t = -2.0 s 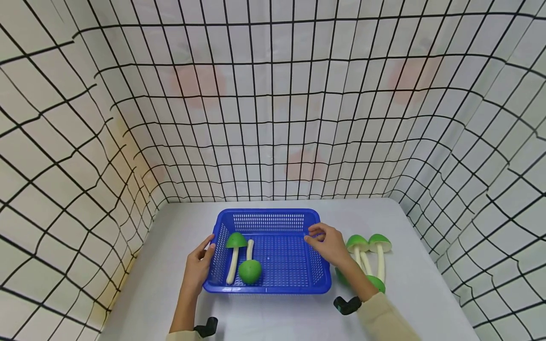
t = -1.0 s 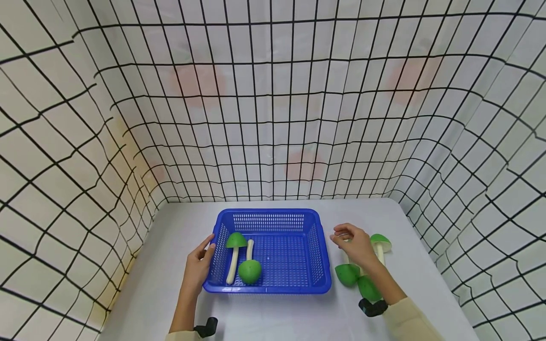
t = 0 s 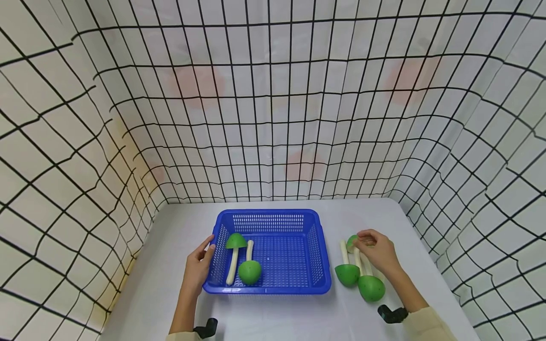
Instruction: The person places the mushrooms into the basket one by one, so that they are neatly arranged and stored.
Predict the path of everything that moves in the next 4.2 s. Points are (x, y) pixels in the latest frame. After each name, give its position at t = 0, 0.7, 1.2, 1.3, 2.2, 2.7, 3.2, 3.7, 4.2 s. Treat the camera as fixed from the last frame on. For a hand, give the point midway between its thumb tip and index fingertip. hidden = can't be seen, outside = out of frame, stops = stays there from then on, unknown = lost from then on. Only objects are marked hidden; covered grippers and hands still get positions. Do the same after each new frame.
right hand: (359, 237) (368, 243) (372, 248) (372, 249) (387, 260) (387, 260) (387, 258) (385, 252) (381, 243)

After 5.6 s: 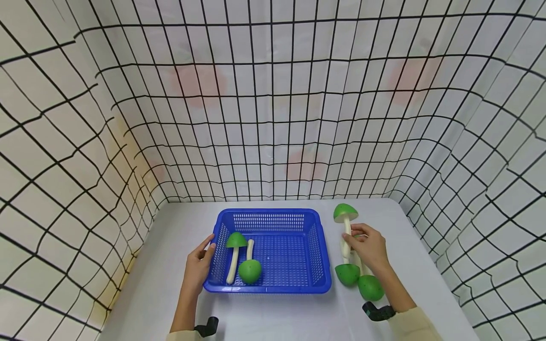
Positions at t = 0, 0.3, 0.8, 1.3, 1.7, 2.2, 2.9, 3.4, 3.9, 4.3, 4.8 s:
green-capped toy mushroom with white stem: (347, 224) (341, 223) (333, 221) (323, 222) (317, 224) (309, 225) (301, 228) (294, 231) (290, 234) (286, 238) (279, 241)
right hand: (349, 230) (343, 228) (334, 226) (325, 227) (319, 229) (311, 232) (303, 234) (296, 237) (292, 240) (288, 244) (281, 245)

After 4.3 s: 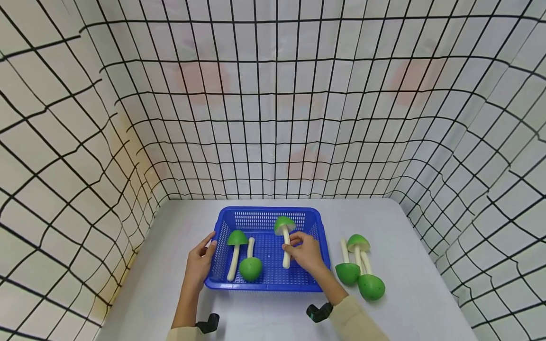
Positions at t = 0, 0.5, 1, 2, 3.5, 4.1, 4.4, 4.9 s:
green-capped toy mushroom with white stem: (287, 237) (280, 239) (273, 241) (267, 247) (263, 250) stops
right hand: (289, 242) (282, 244) (276, 244) (269, 251) (271, 253) (279, 250) (283, 250) (292, 245)

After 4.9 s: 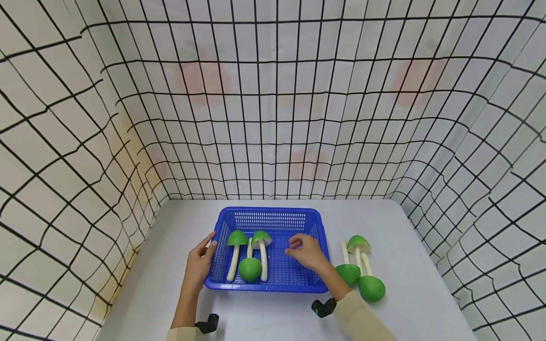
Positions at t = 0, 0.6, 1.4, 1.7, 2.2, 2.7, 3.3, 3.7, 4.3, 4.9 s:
right hand: (291, 246) (300, 241) (322, 235) (332, 235) (348, 240) (362, 245) (372, 259) (371, 264) (375, 263) (378, 257)

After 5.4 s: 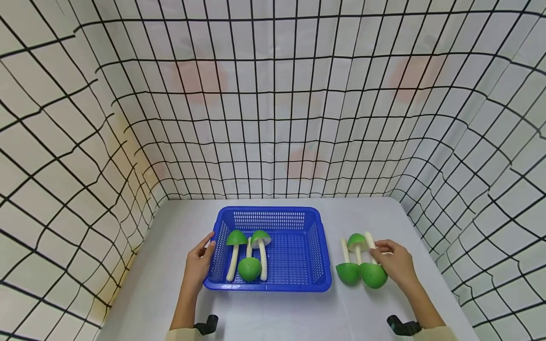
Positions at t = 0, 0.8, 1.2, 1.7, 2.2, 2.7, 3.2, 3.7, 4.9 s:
green-capped toy mushroom with white stem: (374, 266) (358, 252) (349, 247) (338, 244) (326, 243) (316, 245) (307, 246) (300, 249) (285, 259)
right hand: (375, 245) (361, 230) (352, 227) (340, 224) (328, 224) (318, 225) (311, 227) (304, 230) (290, 240)

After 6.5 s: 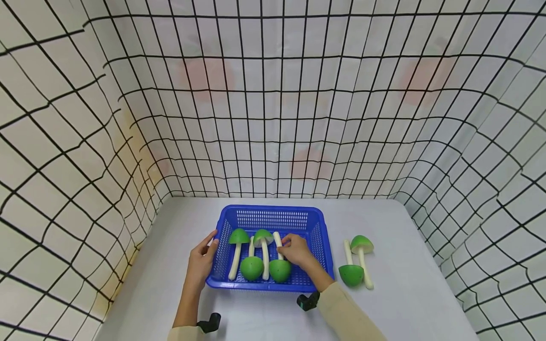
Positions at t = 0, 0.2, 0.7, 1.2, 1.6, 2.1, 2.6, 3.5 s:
right hand: (283, 246) (283, 246) (283, 248) (284, 248) (283, 249) (284, 248) (286, 247) (295, 241)

